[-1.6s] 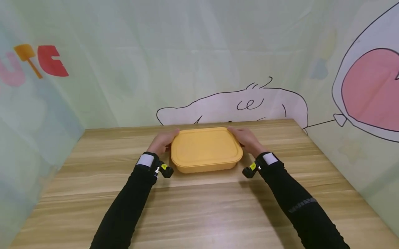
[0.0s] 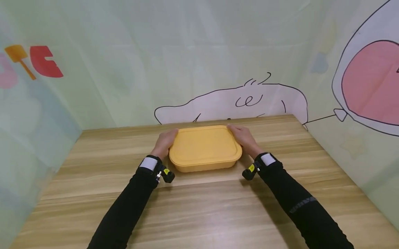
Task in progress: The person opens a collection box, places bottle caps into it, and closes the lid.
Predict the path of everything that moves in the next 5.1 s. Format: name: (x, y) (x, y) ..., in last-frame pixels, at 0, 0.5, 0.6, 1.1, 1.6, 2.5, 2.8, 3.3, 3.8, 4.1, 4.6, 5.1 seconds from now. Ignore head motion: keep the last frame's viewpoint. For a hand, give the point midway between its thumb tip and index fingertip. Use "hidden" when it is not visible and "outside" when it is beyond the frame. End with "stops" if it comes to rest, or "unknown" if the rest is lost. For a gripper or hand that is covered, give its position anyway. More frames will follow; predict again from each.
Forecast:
yellow lidded plastic box: (205, 147) (205, 147) (205, 147) (205, 148) (205, 148) (205, 147) (205, 148) (205, 148) (205, 148) (206, 154) (205, 172) (206, 187)
left hand: (182, 133) (177, 149) (179, 153) (181, 156) (182, 157) (182, 157) (182, 157) (178, 140) (179, 136) (179, 141) (177, 157) (176, 170)
right hand: (233, 127) (242, 144) (242, 150) (241, 155) (241, 155) (240, 154) (241, 154) (239, 136) (237, 135) (238, 143) (240, 159) (243, 172)

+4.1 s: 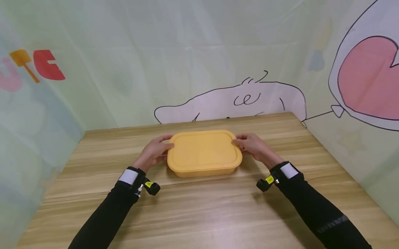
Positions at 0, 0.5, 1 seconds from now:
yellow lidded plastic box: (204, 152) (204, 169) (205, 185)
left hand: (178, 140) (176, 156) (175, 168)
right hand: (236, 141) (238, 157) (241, 169)

